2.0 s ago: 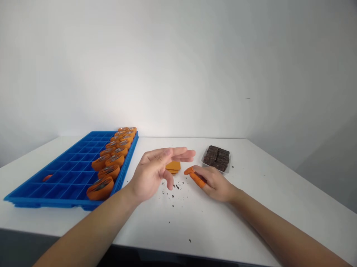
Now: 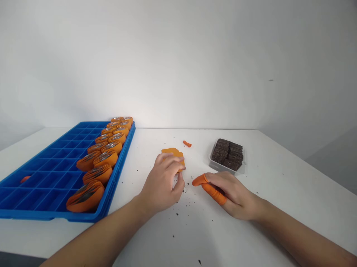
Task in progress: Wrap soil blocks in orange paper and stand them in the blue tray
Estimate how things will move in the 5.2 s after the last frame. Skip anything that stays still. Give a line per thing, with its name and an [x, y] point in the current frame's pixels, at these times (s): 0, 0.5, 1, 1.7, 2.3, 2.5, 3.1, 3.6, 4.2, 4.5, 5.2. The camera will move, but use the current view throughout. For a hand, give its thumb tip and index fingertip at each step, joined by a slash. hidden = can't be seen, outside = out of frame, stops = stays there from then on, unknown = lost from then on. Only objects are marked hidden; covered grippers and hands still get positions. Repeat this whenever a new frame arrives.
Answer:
orange foil-lined paper pouch: [175, 154] [175, 154] [175, 160] [181, 164] [212, 185] [219, 193] [218, 197] [204, 202] [197, 196] [197, 193] [195, 187]
left hand: [179, 174]/[186, 171] [179, 174]/[187, 165] [177, 172]/[177, 172] [179, 168]/[179, 175] [200, 191]/[213, 181] [203, 198]/[223, 195] [209, 201]/[229, 197] [197, 194]/[219, 199] [192, 190]/[195, 200] [191, 188]/[192, 198] [188, 186]/[191, 193]
right hand: [204, 185]/[195, 188] [203, 184]/[195, 188] [197, 173]/[199, 175] [195, 175]/[194, 169] [201, 182]/[212, 191] [200, 186]/[213, 193] [196, 199]/[215, 199] [203, 202]/[211, 194] [230, 168]/[230, 161] [232, 166]/[229, 162] [232, 162]/[233, 158]

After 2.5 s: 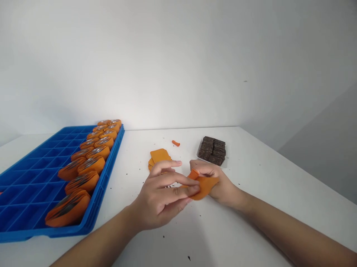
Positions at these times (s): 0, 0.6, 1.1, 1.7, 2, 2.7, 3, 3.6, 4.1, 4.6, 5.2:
orange foil-lined paper pouch: [202, 187] [202, 190] [190, 196] [183, 192] [183, 189] [182, 183] [181, 179] [180, 180] [180, 181] [182, 185] [182, 185]
thin dark soil block: hidden hidden hidden hidden hidden hidden hidden [221, 153] [221, 153] [197, 172] [191, 179]
left hand: [187, 193]/[204, 188] [193, 195]/[211, 190] [183, 190]/[203, 192] [179, 186]/[181, 196] [178, 185]/[179, 195] [176, 183]/[178, 190] [180, 184]/[174, 183] [185, 188]/[171, 179] [186, 191]/[170, 183] [189, 195]/[172, 184] [192, 198]/[175, 185]
right hand: [186, 182]/[199, 188] [183, 195]/[201, 193] [189, 197]/[197, 188] [215, 162]/[214, 156] [216, 161]/[213, 156] [216, 157]/[217, 153] [216, 152]/[221, 152] [217, 148]/[223, 152] [216, 148]/[224, 154] [204, 169]/[210, 175] [202, 179]/[207, 179]

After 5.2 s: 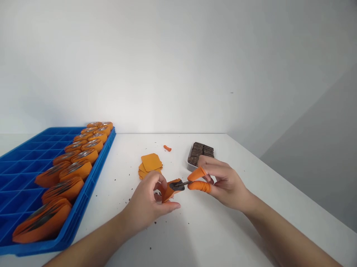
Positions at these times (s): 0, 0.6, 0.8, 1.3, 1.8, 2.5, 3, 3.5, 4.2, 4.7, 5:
orange foil-lined paper pouch: [170, 191] [170, 192] [170, 194] [168, 200] [166, 195] [166, 193] [167, 193] [167, 194] [168, 191] [174, 183] [130, 187]
thin dark soil block: [179, 185] [180, 187] [181, 189] [173, 194] [169, 188] [174, 192] [177, 186] [176, 187] [175, 188] hidden hidden
left hand: [180, 204]/[164, 191] [177, 203]/[164, 192] [177, 202]/[166, 190] [175, 204]/[171, 193] [177, 196]/[166, 192] [174, 197]/[171, 191] [173, 198]/[166, 193] [173, 200]/[167, 193] [181, 198]/[172, 188] [164, 184]/[170, 191] [117, 190]/[120, 197]
right hand: [190, 184]/[194, 184] [187, 185]/[191, 186] [185, 188]/[188, 187] [183, 199]/[173, 192] [182, 205]/[170, 188] [180, 194]/[179, 194] [179, 195]/[181, 191] [178, 197]/[177, 196] [180, 191]/[180, 190] [175, 192]/[180, 188] [176, 198]/[178, 183]

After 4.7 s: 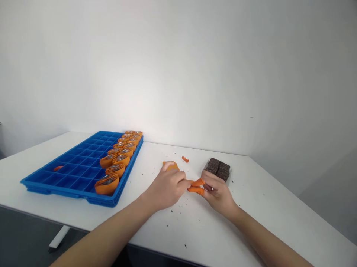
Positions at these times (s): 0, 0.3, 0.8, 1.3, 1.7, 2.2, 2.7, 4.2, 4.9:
orange foil-lined paper pouch: [190, 183] [161, 175] [106, 159] [102, 160] [106, 160] [108, 160] [107, 160] hidden hidden
left hand: [181, 183]/[185, 189] [155, 173]/[154, 181] [107, 158]/[101, 160] [105, 158]/[100, 160] [110, 155]/[108, 158] [109, 157]/[108, 162] [110, 160]/[110, 161] [59, 198]/[47, 205] outside
right hand: [189, 188]/[193, 189] [190, 192]/[193, 185] [192, 185]/[191, 187] [190, 185]/[195, 193] [191, 184]/[198, 193] [187, 196]/[188, 198] [187, 195]/[190, 198] [207, 207]/[199, 212] [202, 204]/[198, 199]

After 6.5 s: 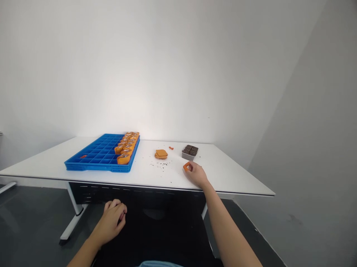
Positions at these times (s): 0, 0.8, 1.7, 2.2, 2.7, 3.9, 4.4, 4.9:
orange foil-lined paper pouch: [161, 153] [161, 153] [161, 153] [166, 152] [166, 153] [170, 151] [171, 153] [168, 154]
left hand: [121, 216]/[124, 216] [121, 212]/[125, 212] [147, 183]/[151, 184] [166, 155]/[165, 155] [165, 153]/[165, 157] [171, 150]/[175, 151] [174, 153]/[172, 156] [168, 154]/[166, 155]
right hand: [183, 167]/[186, 167] [183, 167]/[184, 164] [186, 168]/[185, 172] [172, 149]/[170, 150] [173, 151]/[171, 149] [181, 148]/[183, 149] [198, 158]/[193, 156] [195, 158]/[191, 156]

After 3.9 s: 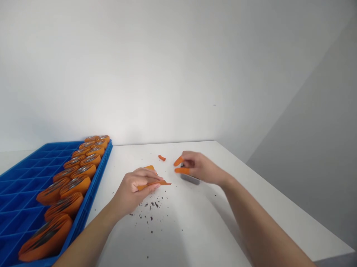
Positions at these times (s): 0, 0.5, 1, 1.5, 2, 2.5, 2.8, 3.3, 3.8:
thin dark soil block: hidden hidden hidden [193, 171] [191, 166] [172, 169] [172, 171] [169, 173] [169, 177]
left hand: [159, 183]/[165, 184] [164, 190]/[161, 195] [154, 184]/[149, 188] [159, 180]/[151, 188] [161, 179]/[156, 186] [161, 180]/[156, 186] [161, 180]/[156, 187] [165, 186]/[159, 179] [165, 188]/[159, 179]
right hand: [177, 172]/[181, 170] [204, 177]/[195, 173] [200, 178]/[192, 175] [194, 178]/[193, 175] [188, 170]/[193, 171] [174, 168]/[186, 171] [174, 170]/[187, 173] [171, 171]/[181, 174] [171, 178]/[181, 177]

